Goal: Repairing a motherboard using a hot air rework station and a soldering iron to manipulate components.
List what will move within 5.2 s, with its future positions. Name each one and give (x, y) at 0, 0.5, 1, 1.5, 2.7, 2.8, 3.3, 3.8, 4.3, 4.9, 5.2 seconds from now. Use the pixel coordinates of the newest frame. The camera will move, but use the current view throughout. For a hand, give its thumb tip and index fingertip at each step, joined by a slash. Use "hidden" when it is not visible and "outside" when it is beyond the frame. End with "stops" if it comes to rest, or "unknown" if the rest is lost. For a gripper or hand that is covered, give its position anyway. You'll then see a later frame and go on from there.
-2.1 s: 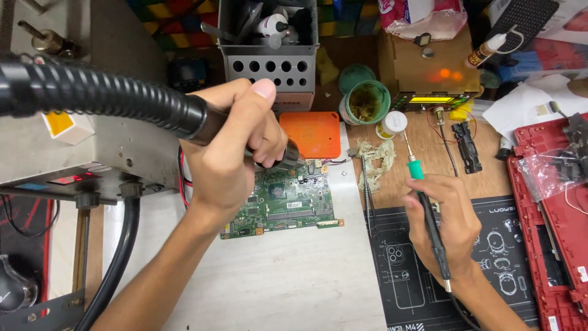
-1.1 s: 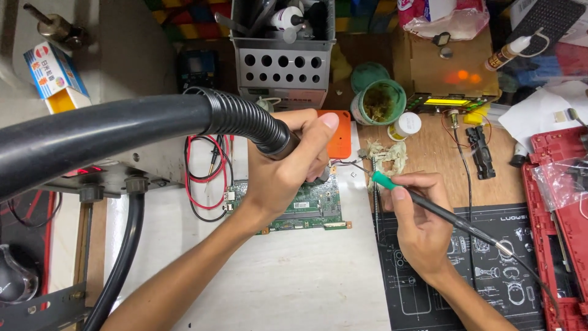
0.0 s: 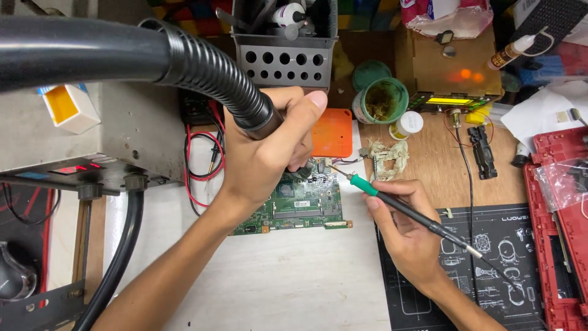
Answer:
black hot air gun handpiece: (271, 133) (282, 141) (279, 138) (278, 137) (276, 134) (275, 134) (271, 133) (265, 131) (269, 133) (274, 135) (275, 136)
soldering iron with green collar: (401, 208) (391, 219) (404, 209) (377, 222) (367, 223) (366, 224) (339, 252) (307, 250) stops
left hand: (321, 100)/(285, 152) (329, 109)/(294, 155) (328, 106)/(290, 153) (327, 104)/(290, 152) (326, 103)/(289, 150) (326, 103)/(289, 149) (321, 100)/(284, 145) (315, 97)/(280, 148) (319, 99)/(282, 147) (325, 103)/(283, 149) (325, 104)/(283, 149)
right hand: (373, 202)/(377, 187) (363, 208)/(374, 201) (378, 205)/(383, 192) (348, 209)/(360, 204) (338, 210)/(353, 207) (339, 211)/(353, 208) (320, 231)/(335, 231) (297, 225)/(309, 234) (302, 221)/(309, 231) stops

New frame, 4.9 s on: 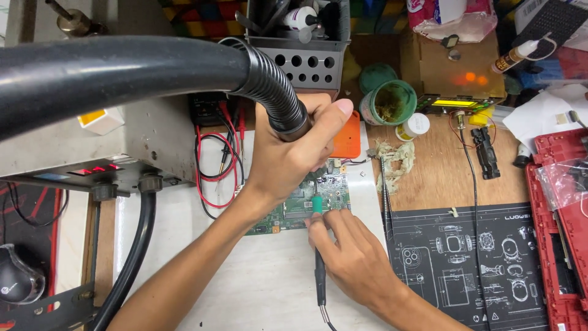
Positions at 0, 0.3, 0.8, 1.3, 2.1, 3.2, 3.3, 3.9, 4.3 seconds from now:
soldering iron with green collar: (319, 245) (318, 245) (320, 246) (360, 249) (385, 220) (349, 247) (339, 249) (327, 245) (326, 245)
right hand: (314, 220)/(322, 230) (314, 220)/(322, 229) (314, 219)/(323, 230) (336, 231)/(347, 228) (356, 207)/(364, 204) (329, 225)/(340, 227) (319, 225)/(332, 225) (317, 219)/(330, 234) (320, 217)/(327, 230)

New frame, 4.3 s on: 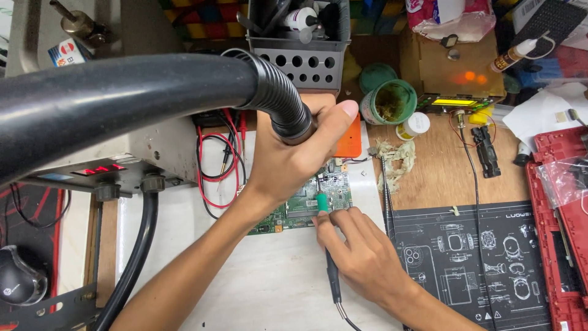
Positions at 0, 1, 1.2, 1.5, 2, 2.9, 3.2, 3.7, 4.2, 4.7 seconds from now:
black hot air gun handpiece: (299, 140) (301, 139) (304, 140) (304, 140) (303, 140) (313, 149) stops
soldering iron with green collar: (328, 245) (323, 245) (321, 245) (320, 245) (349, 264) (410, 206) (401, 205) (402, 210) (411, 215) (441, 187)
black metal tweezers: (387, 196) (387, 196) (387, 196) (387, 196) (387, 196) (387, 196) (397, 183) (392, 189) (405, 192) (419, 178)
left hand: (352, 107)/(306, 149) (353, 106)/(307, 151) (355, 110)/(310, 153) (355, 109)/(310, 153) (356, 111)/(312, 153) (367, 122)/(322, 164) (365, 118)/(320, 163) stops
right hand: (322, 216)/(329, 229) (320, 217)/(325, 230) (321, 219)/(321, 224) (327, 218)/(320, 223) (339, 238)/(346, 245) (387, 201)/(400, 207) (387, 207)/(394, 204) (388, 212)/(398, 206) (401, 222)/(404, 214) (386, 178)/(429, 181)

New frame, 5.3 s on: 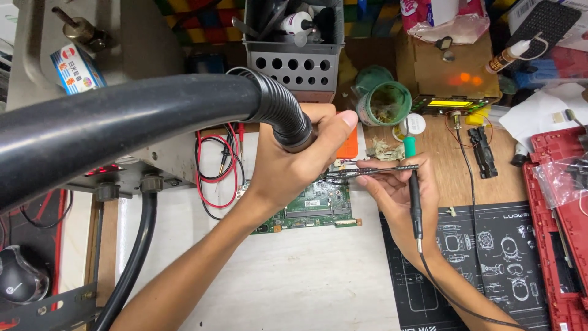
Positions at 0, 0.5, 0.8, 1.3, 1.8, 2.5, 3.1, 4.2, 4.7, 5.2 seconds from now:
black hot air gun handpiece: (300, 146) (298, 146) (297, 145) (301, 145) (301, 144) (300, 144) (291, 142) (265, 126) (297, 148) (293, 140)
soldering iron with green collar: (413, 186) (409, 191) (406, 192) (407, 188) (408, 187) (408, 185) (410, 184) (414, 166) (438, 204) (420, 205)
black metal tweezers: (372, 171) (367, 175) (363, 176) (364, 174) (367, 172) (367, 171) (367, 168) (369, 148) (405, 179) (395, 182)
left hand: (352, 118)/(313, 161) (352, 117)/(312, 163) (350, 116)/(310, 161) (353, 116)/(311, 159) (351, 116)/(312, 159) (352, 116)/(311, 157) (346, 111)/(305, 157) (317, 88)/(280, 140) (349, 116)/(311, 162) (341, 108)/(306, 157)
right hand: (363, 181)/(401, 179) (359, 185)/(396, 181) (357, 185)/(394, 185) (356, 181)/(389, 180) (356, 183)/(393, 177) (357, 180)/(393, 176) (358, 178)/(393, 178) (364, 158)/(402, 161) (408, 208)/(430, 199) (396, 198)/(418, 201)

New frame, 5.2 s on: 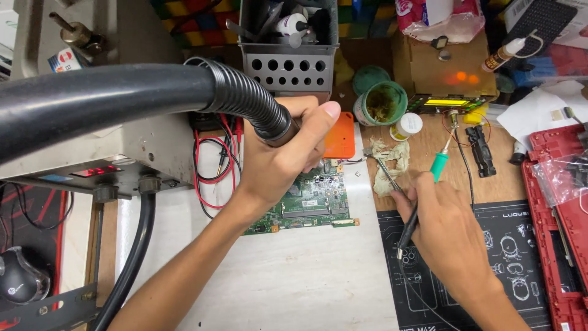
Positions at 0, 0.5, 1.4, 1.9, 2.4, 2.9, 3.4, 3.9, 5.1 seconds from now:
black hot air gun handpiece: (286, 140) (279, 136) (283, 138) (285, 140) (286, 141) (286, 141) (287, 140) (302, 144) (341, 161)
soldering iron with green collar: (418, 204) (383, 208) (376, 221) (365, 224) (362, 223) (367, 223) (368, 224) (474, 217) (557, 116)
black metal tweezers: (392, 181) (400, 192) stops
left hand: (333, 108)/(299, 156) (326, 103)/(290, 149) (332, 108)/(294, 152) (335, 109)/(294, 152) (335, 110)/(296, 153) (337, 109)/(301, 157) (337, 110)/(299, 156) (349, 106)/(322, 163) (379, 107)/(354, 169)
right hand: (394, 198)/(415, 201) (364, 201)/(372, 185) (347, 209)/(362, 207) (339, 210)/(352, 215) (338, 212)/(347, 213) (341, 212)/(351, 211) (341, 212)/(352, 213) (432, 198)/(444, 192) (508, 104)/(533, 104)

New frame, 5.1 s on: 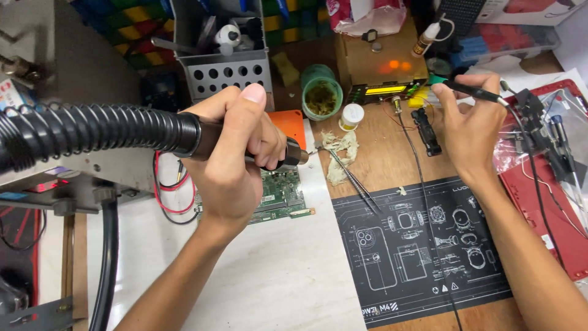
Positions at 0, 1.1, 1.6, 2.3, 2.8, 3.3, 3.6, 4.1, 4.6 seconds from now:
black hot air gun handpiece: (234, 145) (119, 169) (190, 141) (178, 111) (149, 107) (131, 105) stops
black metal tweezers: (355, 181) (349, 174) (350, 170) (339, 132) (311, 145) (309, 145) (316, 139) (309, 131) (295, 122)
tiny square chip: hidden (263, 148) (263, 148) (263, 148) (259, 146) (251, 146) (243, 145) stops
left hand: (256, 95)/(252, 152) (119, 117)/(147, 168) (212, 96)/(211, 147) (200, 68)/(200, 120) (164, 58)/(173, 114) (140, 49)/(156, 108) (139, 50)/(155, 110) (142, 51)/(156, 110) (145, 54)/(156, 114)
right hand: (439, 84)/(461, 81) (343, 186)/(356, 181) (353, 183)/(358, 170) (330, 141)/(330, 128) (304, 152)/(306, 140) (301, 153)/(302, 141) (308, 148)/(309, 134) (302, 140)/(301, 128) (289, 131)/(288, 119)

